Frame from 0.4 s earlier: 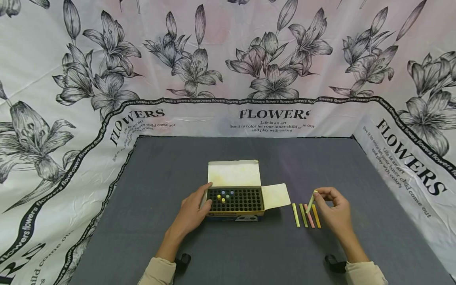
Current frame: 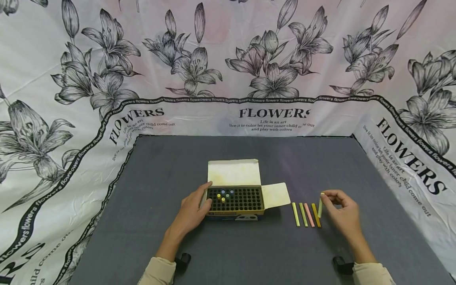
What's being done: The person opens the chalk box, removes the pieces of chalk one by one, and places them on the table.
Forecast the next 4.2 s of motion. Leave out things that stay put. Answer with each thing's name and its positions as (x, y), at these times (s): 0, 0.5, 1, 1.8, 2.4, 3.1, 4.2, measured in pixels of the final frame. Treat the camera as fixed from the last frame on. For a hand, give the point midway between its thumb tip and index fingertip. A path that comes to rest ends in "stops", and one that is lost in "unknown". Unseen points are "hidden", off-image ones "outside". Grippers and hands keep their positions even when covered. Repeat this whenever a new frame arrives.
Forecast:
pale yellow chalk stick: (321, 206) (325, 216) stops
right hand: (324, 195) (324, 203) (322, 204) (322, 205) (322, 191) (278, 187) (239, 191)

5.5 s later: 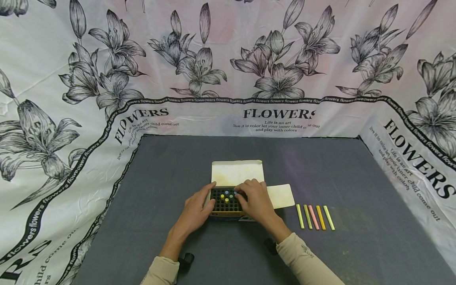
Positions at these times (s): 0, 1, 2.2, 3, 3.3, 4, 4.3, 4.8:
blue chalk stick: (236, 192) (236, 191) (252, 188) (274, 186) (292, 182) (332, 189) (345, 196) (343, 211)
right hand: (238, 193) (239, 190) (258, 183) (281, 181) (301, 178) (341, 180) (349, 185) (342, 198)

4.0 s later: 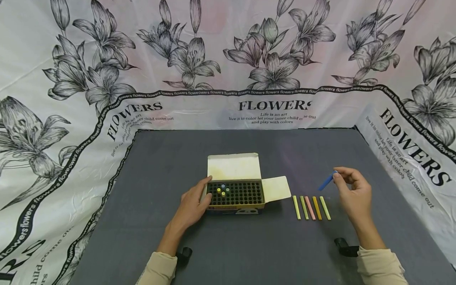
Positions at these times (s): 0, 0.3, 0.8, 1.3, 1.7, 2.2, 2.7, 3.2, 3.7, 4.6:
blue chalk stick: (328, 181) (340, 187) (339, 202) (337, 208) (333, 208) stops
right hand: (336, 172) (344, 177) (338, 189) (332, 195) (329, 196) (329, 197) (329, 196) (325, 185) (299, 177) (236, 190)

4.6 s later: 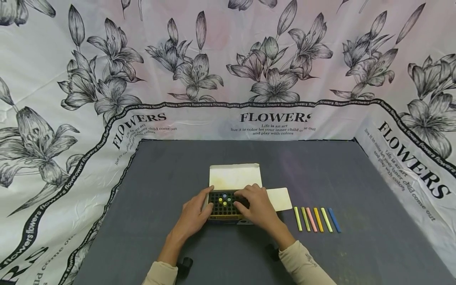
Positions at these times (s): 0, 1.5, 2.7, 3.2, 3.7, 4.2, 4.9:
green chalk stick: (229, 199) (229, 198) (230, 196) (236, 195) (269, 186) (300, 192) (336, 207)
right hand: (238, 199) (231, 198) (232, 195) (241, 190) (275, 180) (307, 182) (336, 196)

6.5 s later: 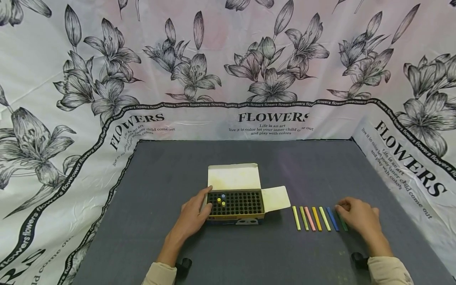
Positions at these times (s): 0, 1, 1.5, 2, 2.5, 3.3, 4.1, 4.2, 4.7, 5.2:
yellow chalk stick: (224, 203) (224, 203) (224, 203) (224, 203) (223, 202) (226, 198) (261, 189) (267, 187) (299, 186) (327, 194)
right hand: (338, 204) (265, 191) (231, 201) (227, 204) (225, 202) (230, 194) (268, 182) (274, 180) (306, 178) (333, 185)

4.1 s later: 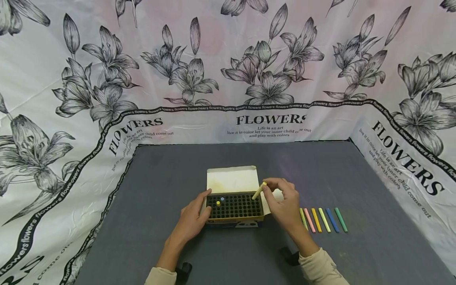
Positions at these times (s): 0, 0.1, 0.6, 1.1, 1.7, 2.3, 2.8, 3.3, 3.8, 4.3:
yellow chalk stick: (259, 191) (265, 189) (297, 187) (325, 195) (349, 213) (351, 220) stops
right hand: (266, 184) (272, 182) (304, 179) (331, 185) (349, 200) (346, 207) (344, 202) (293, 184) (236, 197) (224, 199)

